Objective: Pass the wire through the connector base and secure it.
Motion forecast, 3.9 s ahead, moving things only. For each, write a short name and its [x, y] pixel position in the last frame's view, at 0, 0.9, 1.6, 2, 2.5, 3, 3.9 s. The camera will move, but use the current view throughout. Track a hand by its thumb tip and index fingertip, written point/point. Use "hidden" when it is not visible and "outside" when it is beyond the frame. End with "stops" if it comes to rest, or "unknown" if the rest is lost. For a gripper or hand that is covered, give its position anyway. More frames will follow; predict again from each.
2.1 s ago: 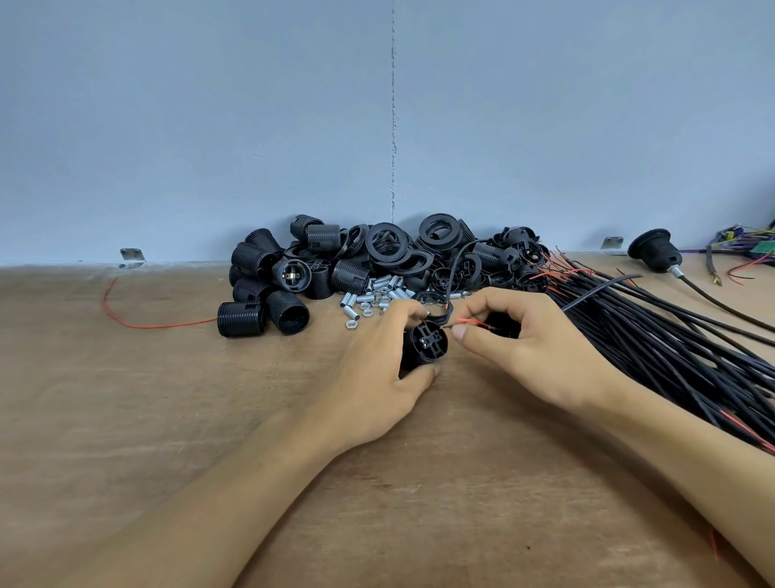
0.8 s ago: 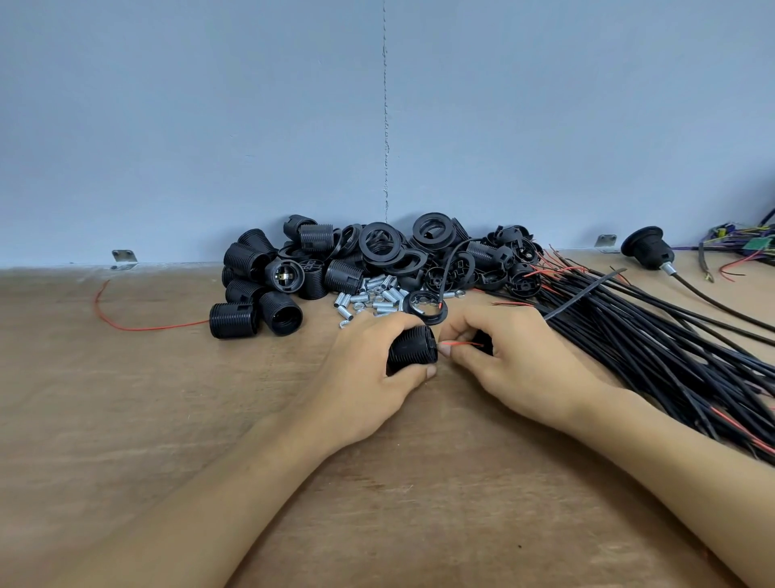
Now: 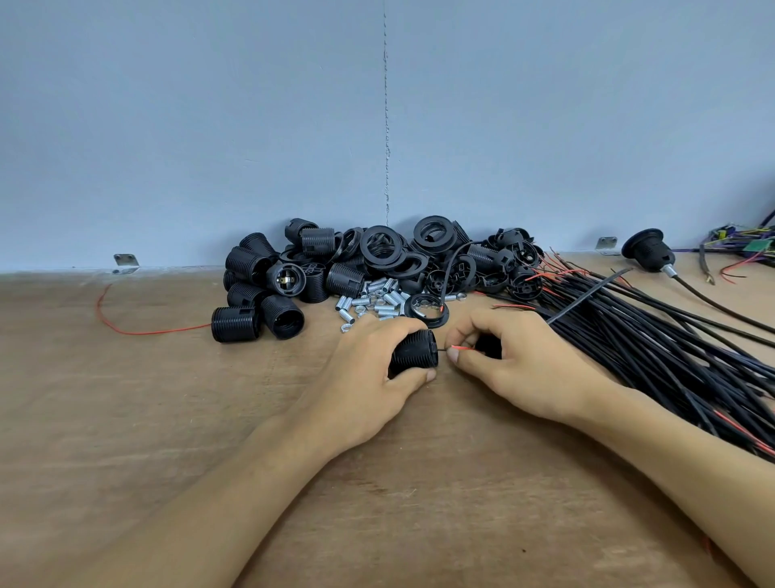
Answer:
black cable with red and black leads: [459, 348] [455, 349] [433, 349] [429, 346] [425, 353] [429, 346] [431, 347]
left hand: [433, 368]/[433, 339] [426, 364]/[426, 337] [421, 368]/[432, 324] [423, 360]/[428, 325] [427, 363]/[424, 325] [423, 361]/[426, 327] [426, 369]/[431, 331]

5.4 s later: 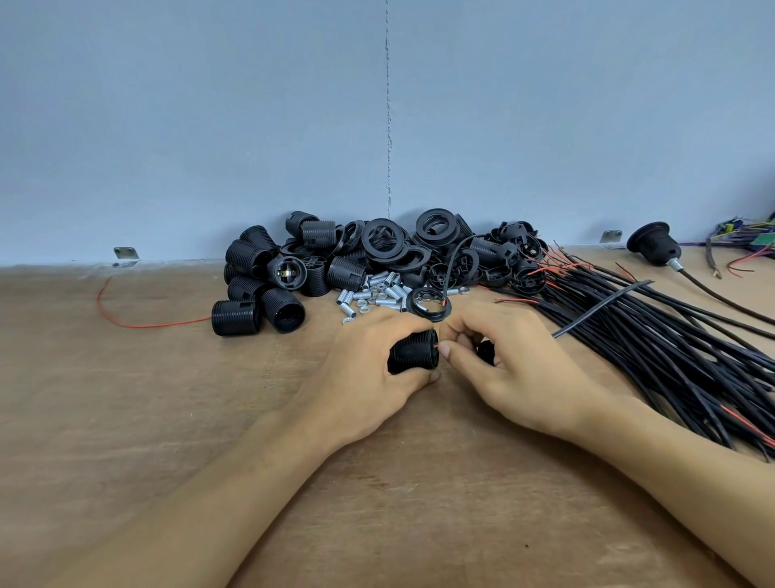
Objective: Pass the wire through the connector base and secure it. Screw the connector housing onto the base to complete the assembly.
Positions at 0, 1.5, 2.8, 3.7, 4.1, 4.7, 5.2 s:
black threaded socket housing: [414, 352] [407, 338] [412, 323] stops
black base cap with metal stem: [486, 350] [491, 341] [459, 337] [455, 329] stops
black cable with red and black leads: [441, 348] [439, 337] [499, 332] stops
left hand: [436, 371]/[438, 331] [427, 358]/[426, 321] [419, 326]/[419, 292] [419, 342]/[408, 308] [412, 354]/[404, 313] [413, 340]/[408, 306] [414, 327]/[422, 310]
right hand: [442, 347]/[451, 353] [446, 341]/[444, 335] [454, 328]/[447, 316] [448, 348]/[441, 309] [446, 355]/[440, 313] [448, 350]/[444, 307] [449, 344]/[440, 308]

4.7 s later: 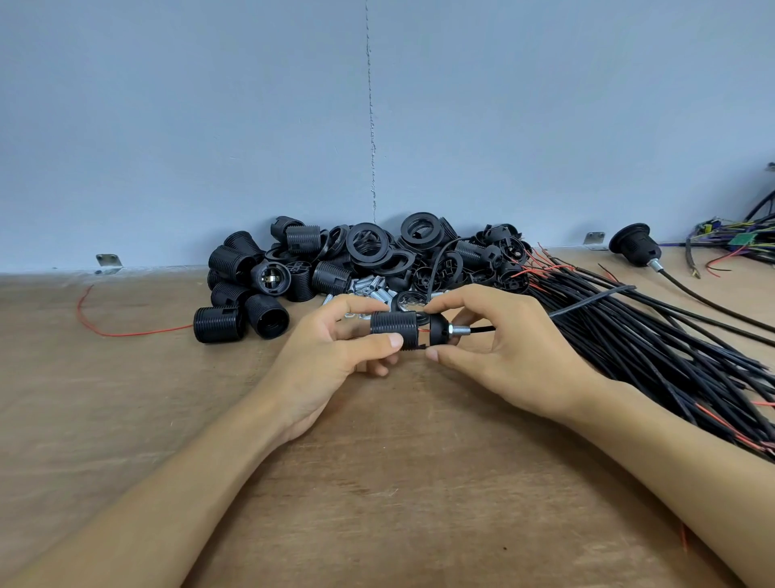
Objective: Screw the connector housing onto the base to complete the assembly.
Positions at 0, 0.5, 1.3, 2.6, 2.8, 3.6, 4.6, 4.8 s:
left hand: [395, 344]/[391, 311] [395, 332]/[404, 314] [393, 306]/[408, 338] [395, 308]/[407, 329] [394, 308]/[408, 337] [395, 307]/[408, 334] [402, 324]/[410, 312] [409, 353]/[410, 316]
right hand: [430, 354]/[426, 311] [431, 348]/[422, 312] [431, 325]/[417, 308] [425, 336]/[417, 312] [426, 336]/[417, 312] [423, 337]/[414, 312] [429, 345]/[423, 304] [430, 359]/[422, 317]

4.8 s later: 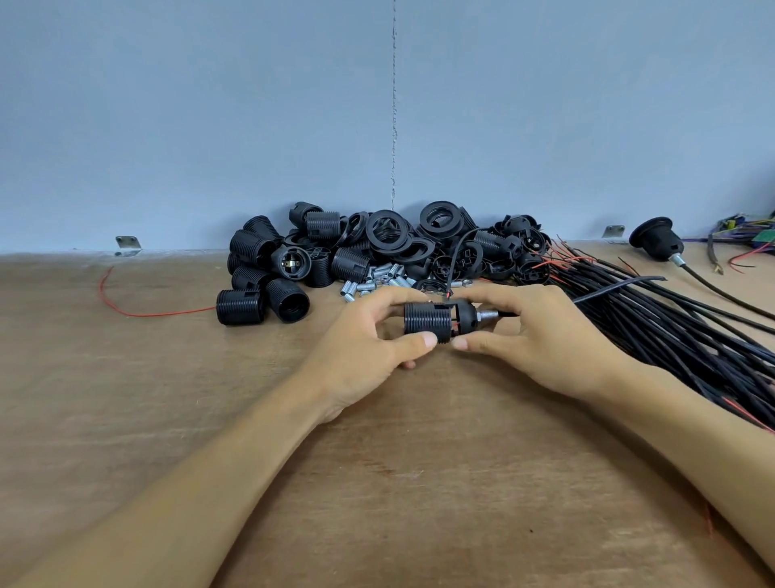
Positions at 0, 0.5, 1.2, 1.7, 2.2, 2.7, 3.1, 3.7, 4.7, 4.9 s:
black threaded socket housing: [427, 321] [426, 328] [422, 323] [422, 324] [422, 333] [422, 321] [435, 328] [456, 324] [434, 346] [444, 316]
black base cap with metal stem: [466, 318] [464, 319] [462, 315] [461, 321] [455, 330] [455, 319] [466, 334] [484, 323] [466, 344] [477, 317]
black cable with red and black leads: [507, 314] [509, 317] [508, 317] [501, 321] [494, 330] [496, 324] [499, 337] [514, 323] [492, 344] [504, 318]
black plastic shade ring: [432, 292] [432, 292] [432, 292] [432, 292] [432, 292] [432, 292] [432, 292] [430, 291] [426, 297] [416, 293]
left hand: [431, 340]/[432, 303] [435, 350]/[424, 311] [426, 338]/[426, 313] [425, 321]/[434, 317] [428, 327]/[435, 324] [430, 311]/[435, 314] [449, 338]/[442, 311] [414, 313]/[427, 286] [415, 304]/[419, 307] [398, 292]/[403, 299]
right hand: [452, 346]/[444, 304] [456, 335]/[443, 304] [458, 327]/[442, 301] [460, 322]/[440, 324] [454, 331]/[438, 333] [451, 321]/[433, 319] [451, 350]/[433, 318] [462, 345]/[453, 310] [429, 374]/[435, 332] [442, 346]/[442, 297]

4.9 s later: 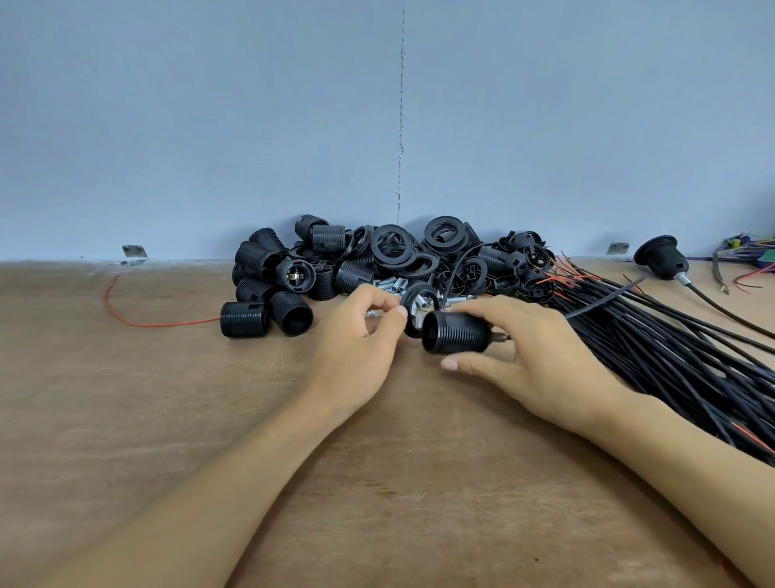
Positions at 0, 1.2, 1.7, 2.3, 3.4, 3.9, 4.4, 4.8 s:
black threaded socket housing: [448, 333] [454, 332] [459, 325] [458, 328] [458, 330] [459, 327] stops
black cable with red and black leads: [509, 337] [517, 345] [522, 340] [520, 342] [522, 341] stops
black plastic shade ring: [420, 309] [435, 329] [441, 322] [440, 321] [432, 325] [439, 320] stops
left hand: [402, 308]/[407, 315] [432, 356]/[446, 306] [441, 340]/[437, 325] [429, 341]/[435, 318] [402, 353]/[428, 330] [435, 329]/[441, 330] [428, 342]/[449, 286] [433, 339]/[444, 301]
right hand: [446, 364]/[446, 314] [459, 347]/[451, 322] [463, 337]/[453, 310] [459, 344]/[452, 312] [459, 341]/[453, 314] [459, 342]/[455, 310] [464, 336]/[455, 310] [466, 333]/[457, 310]

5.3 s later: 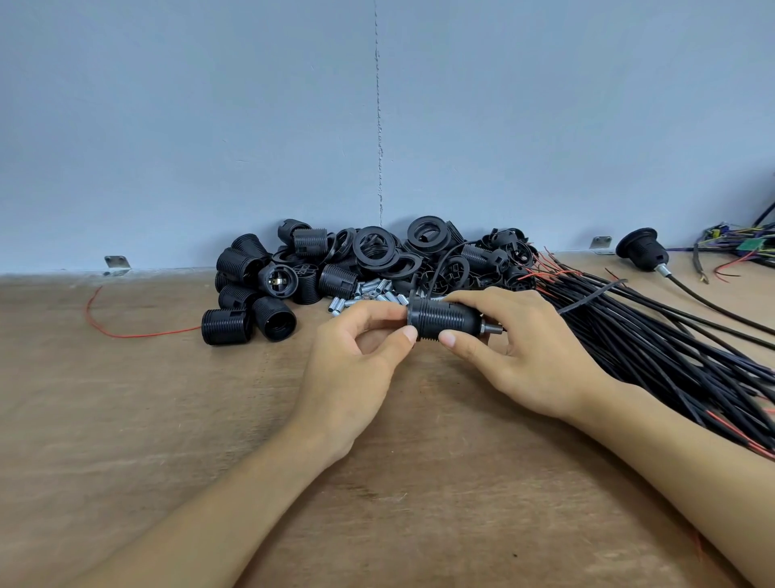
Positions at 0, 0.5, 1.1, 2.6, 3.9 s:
left hand: [413, 332]/[419, 310] [417, 347]/[413, 330] [412, 339]/[415, 325] [412, 347]/[413, 290] [418, 351]/[414, 299]

